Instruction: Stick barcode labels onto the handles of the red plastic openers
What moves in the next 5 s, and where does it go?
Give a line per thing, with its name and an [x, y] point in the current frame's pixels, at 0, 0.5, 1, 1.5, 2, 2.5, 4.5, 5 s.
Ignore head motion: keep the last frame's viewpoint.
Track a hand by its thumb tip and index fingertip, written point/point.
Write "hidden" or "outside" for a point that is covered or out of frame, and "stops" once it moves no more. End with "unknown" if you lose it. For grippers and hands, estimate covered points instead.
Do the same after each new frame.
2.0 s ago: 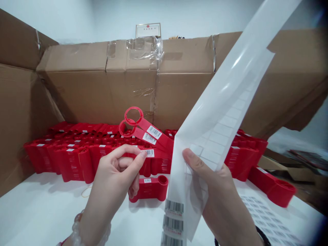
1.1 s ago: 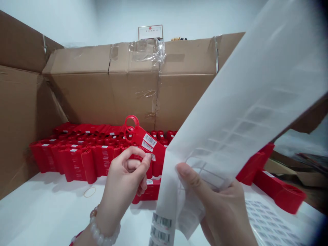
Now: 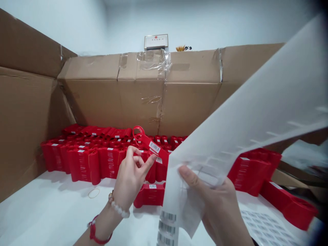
barcode label sticker: [158, 159] [152, 160] [156, 156] [150, 156] hidden hidden hidden hidden
small bunch of red plastic openers: [153, 149] [154, 149] [158, 144] [153, 147] [148, 155] [149, 156] [153, 183] [154, 185]
white label backing sheet with a few barcodes: [205, 154] [206, 152] [203, 147] [192, 147] [184, 150] [186, 149] [265, 145] [266, 145]
left hand: [153, 155]/[140, 156] [161, 157]/[139, 156] [150, 151]/[140, 146] [137, 158]/[132, 125] [133, 159]/[127, 132] [127, 144]/[136, 136] [155, 183]/[154, 188] [154, 187]/[158, 188]
right hand: [177, 167]/[179, 160] [182, 162]/[176, 150] [189, 153]/[183, 147] [184, 157]/[180, 157] [176, 161]/[174, 165] [176, 161]/[165, 154] [240, 147]/[237, 150] [243, 151]/[235, 151]

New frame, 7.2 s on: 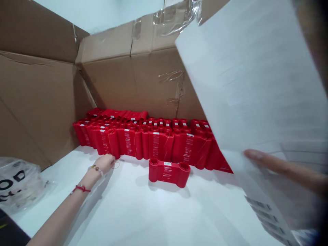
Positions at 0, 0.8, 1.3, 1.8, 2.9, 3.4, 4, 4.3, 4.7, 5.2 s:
white label backing sheet with a few barcodes: [247, 191] [185, 245] [195, 233] stops
stack of red plastic openers: [168, 173] [168, 173] [168, 173] [168, 173] [158, 160] [157, 159] [158, 166] stops
thin rubber band: hidden [132, 173] [184, 170] [206, 159] hidden hidden [177, 160] [173, 160] [171, 160] hidden

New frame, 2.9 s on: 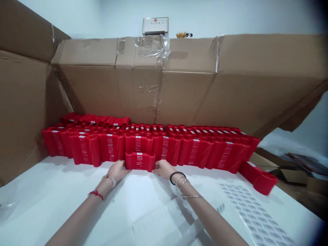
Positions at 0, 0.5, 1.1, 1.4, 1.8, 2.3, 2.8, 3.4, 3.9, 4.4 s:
thin rubber band: hidden hidden [157, 158] [154, 159] [152, 159] hidden hidden hidden [150, 167] [152, 167]
left hand: [131, 167]/[128, 167] [128, 169]/[125, 168] [137, 171]/[140, 153] [142, 169]/[142, 157] [142, 166]/[141, 161] [151, 172]/[149, 155] [152, 172]/[150, 163] [142, 171]/[146, 153] [129, 174]/[130, 164] [129, 174]/[131, 166]

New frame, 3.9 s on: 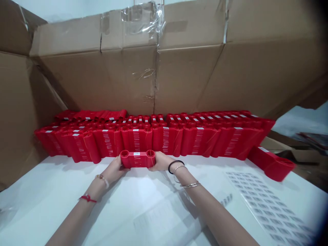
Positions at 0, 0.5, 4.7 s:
stack of red plastic openers: [138, 159] [139, 159] [140, 167]
left hand: [130, 169]/[131, 159] [130, 169]/[131, 161] [149, 175]/[146, 174]

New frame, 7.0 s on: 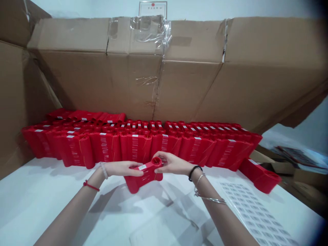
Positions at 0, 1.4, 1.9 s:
stack of red plastic openers: [144, 175] [154, 174] [266, 144]
right hand: [155, 173]/[154, 163] [167, 195]/[168, 182] [274, 164]/[264, 155]

